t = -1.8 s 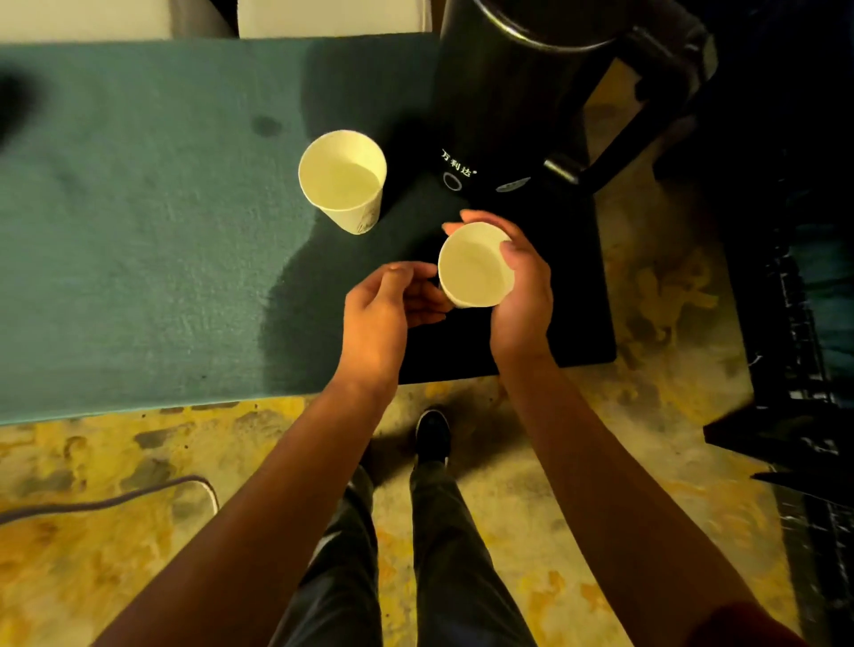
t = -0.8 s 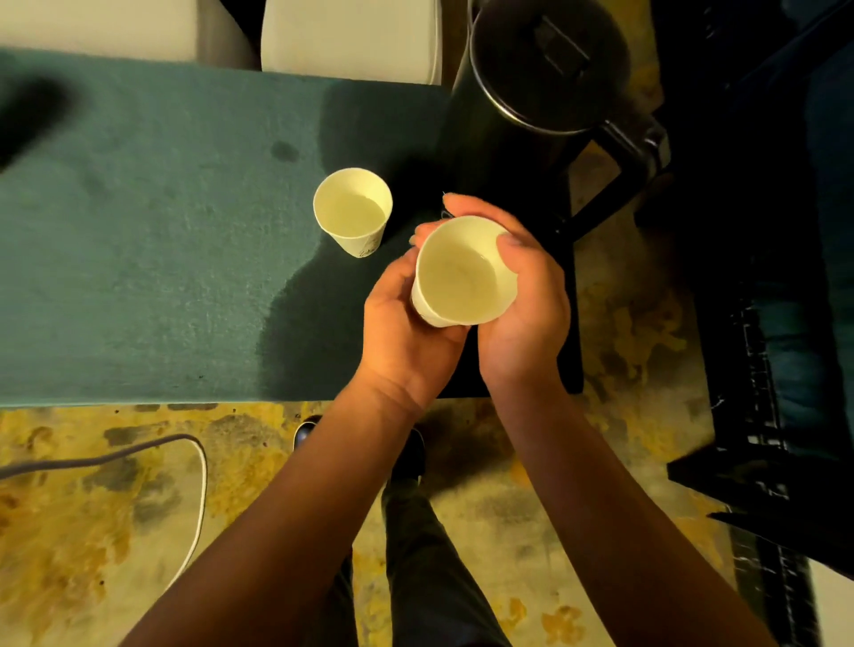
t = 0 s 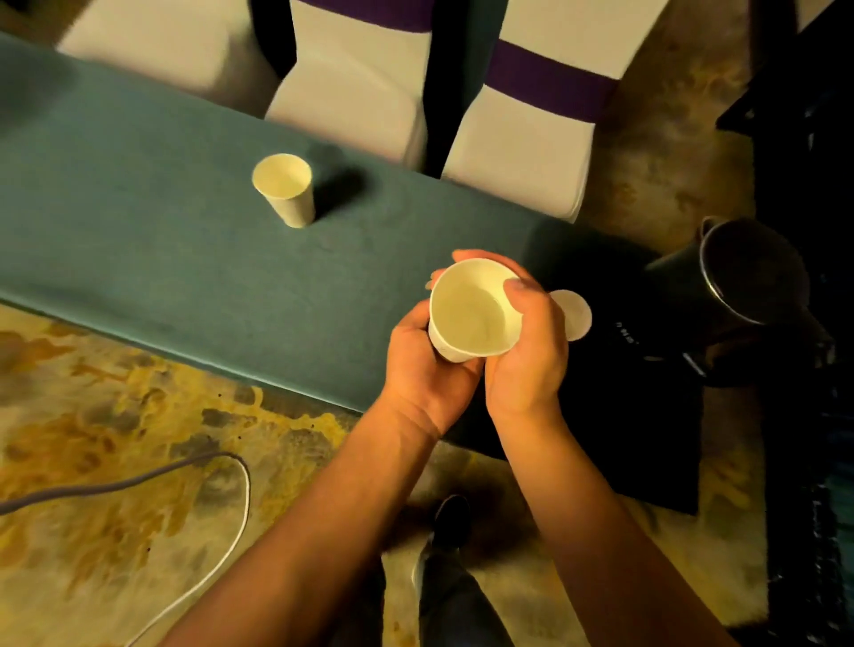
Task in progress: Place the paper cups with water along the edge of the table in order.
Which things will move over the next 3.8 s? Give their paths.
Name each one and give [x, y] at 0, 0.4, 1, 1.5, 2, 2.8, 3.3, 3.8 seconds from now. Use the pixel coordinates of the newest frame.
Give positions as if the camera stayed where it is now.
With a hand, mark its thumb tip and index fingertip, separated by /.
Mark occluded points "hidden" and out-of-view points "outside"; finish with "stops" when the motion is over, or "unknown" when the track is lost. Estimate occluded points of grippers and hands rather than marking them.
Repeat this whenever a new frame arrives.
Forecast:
white paper cup: [472, 311] [249, 219] [97, 72] [45, 67] [52, 88] [80, 120] [77, 116] [14, 84]
left hand: [456, 297]/[478, 288] [263, 216]/[293, 209] [125, 95]/[148, 84] [90, 91]/[112, 88] [74, 94]/[107, 100] [78, 104]/[97, 98] [61, 99]/[82, 92] outside
right hand: [508, 281]/[463, 259] [287, 180]/[255, 167] [87, 7]/[66, 9] [65, 35]/[23, 17] [95, 79]/[71, 73] [128, 119]/[110, 114] [121, 111]/[112, 111] [64, 20]/[89, 31]

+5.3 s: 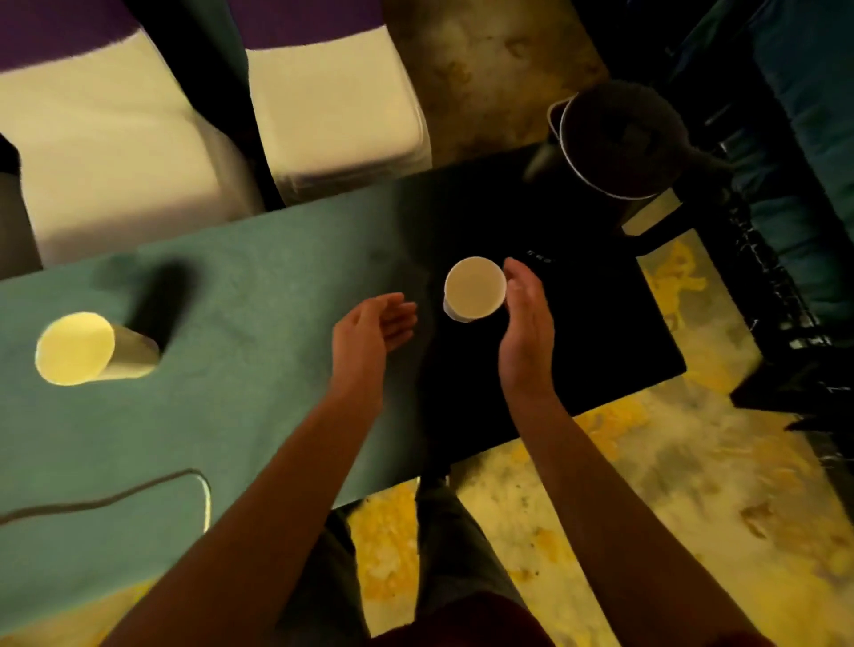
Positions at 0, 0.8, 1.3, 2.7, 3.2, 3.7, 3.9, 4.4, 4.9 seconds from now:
white paper cup: [474, 289] [472, 283] [462, 273] outside outside outside outside outside outside
left hand: [383, 306]/[405, 301] [411, 297]/[428, 291] [448, 257]/[471, 248] outside outside outside outside outside outside
right hand: [515, 283]/[513, 260] [497, 262]/[484, 248] [497, 241]/[463, 228] outside outside outside outside outside outside

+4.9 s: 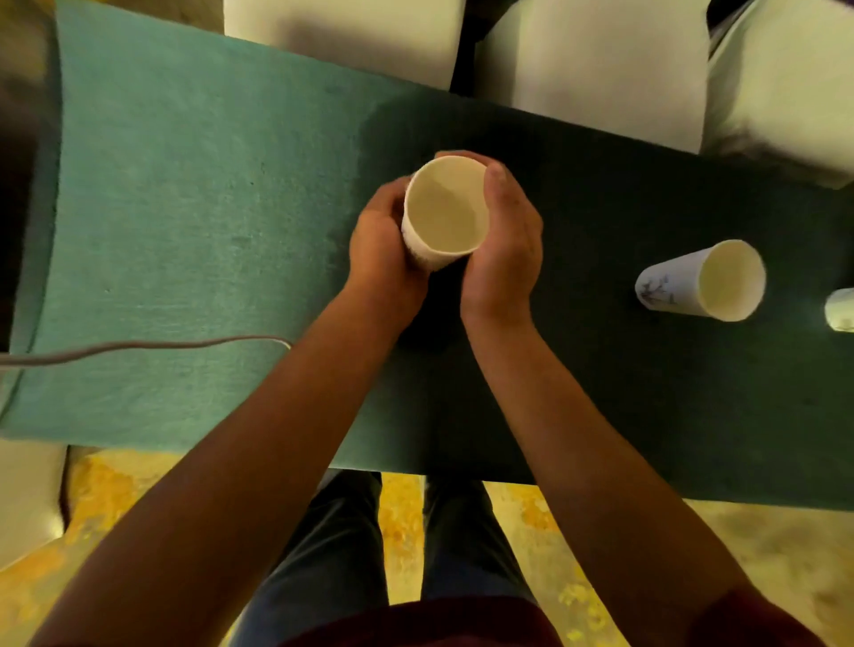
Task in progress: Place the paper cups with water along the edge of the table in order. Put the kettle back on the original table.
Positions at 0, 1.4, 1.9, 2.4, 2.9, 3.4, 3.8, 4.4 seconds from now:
white paper cup: [444, 212] [425, 233] [425, 233] [425, 233] [425, 233] hidden hidden hidden
left hand: [416, 188]/[447, 185] [285, 69]/[333, 46] [498, 10]/outside outside outside outside outside outside
right hand: [497, 183]/[453, 169] [564, 185]/[519, 174] [840, 211]/[709, 197] outside outside outside outside outside

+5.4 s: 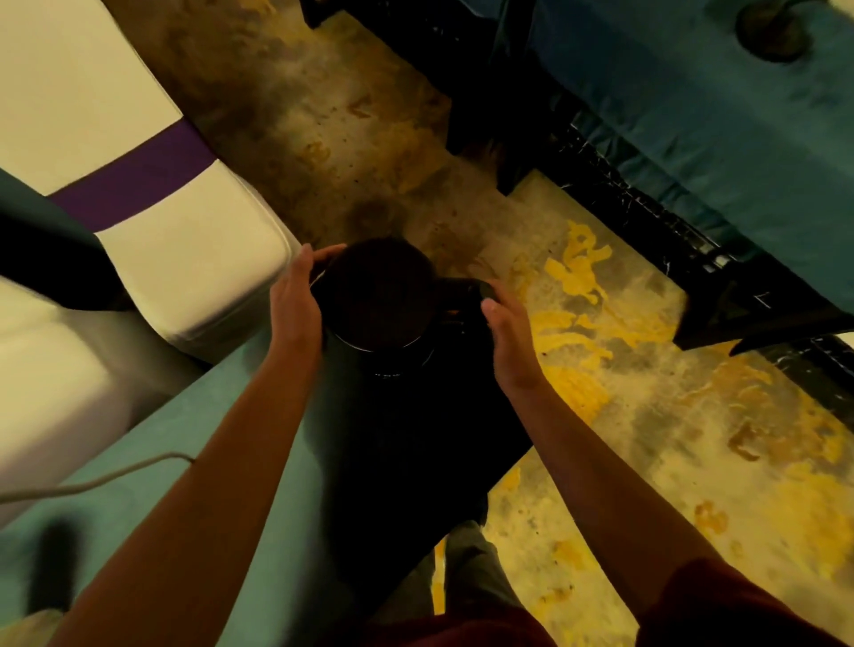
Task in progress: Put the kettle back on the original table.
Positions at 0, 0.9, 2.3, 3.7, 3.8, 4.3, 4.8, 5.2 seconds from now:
black electric kettle: [380, 307] [393, 296] outside outside outside outside outside outside
left hand: [305, 248]/[345, 251] [326, 231]/[354, 215] outside outside outside outside outside outside
right hand: [477, 296]/[467, 301] [462, 292]/[460, 299] outside outside outside outside outside outside

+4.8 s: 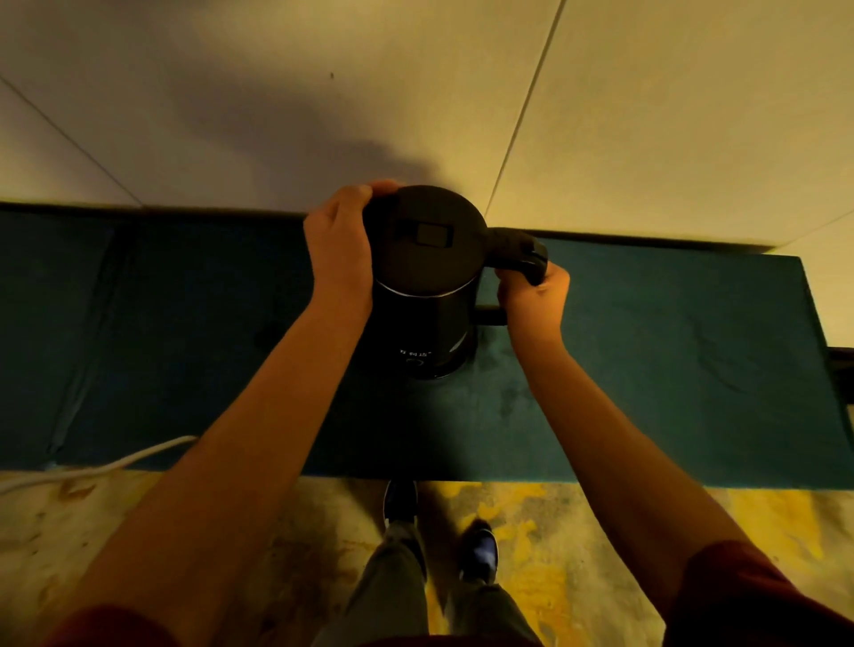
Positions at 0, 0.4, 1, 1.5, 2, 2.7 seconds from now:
black electric kettle: [424, 277] [430, 283] [432, 285] [442, 298] [441, 308] [436, 310]
left hand: [364, 196]/[396, 191] [377, 212]/[404, 207] [382, 216]/[408, 211] [389, 239]/[414, 237] [390, 249]/[414, 246] [391, 256]/[408, 247]
right hand: [501, 272]/[509, 279] [502, 280]/[508, 287] [500, 287]/[506, 292] [507, 301]/[511, 307] [506, 308]/[512, 318] [505, 317]/[512, 311]

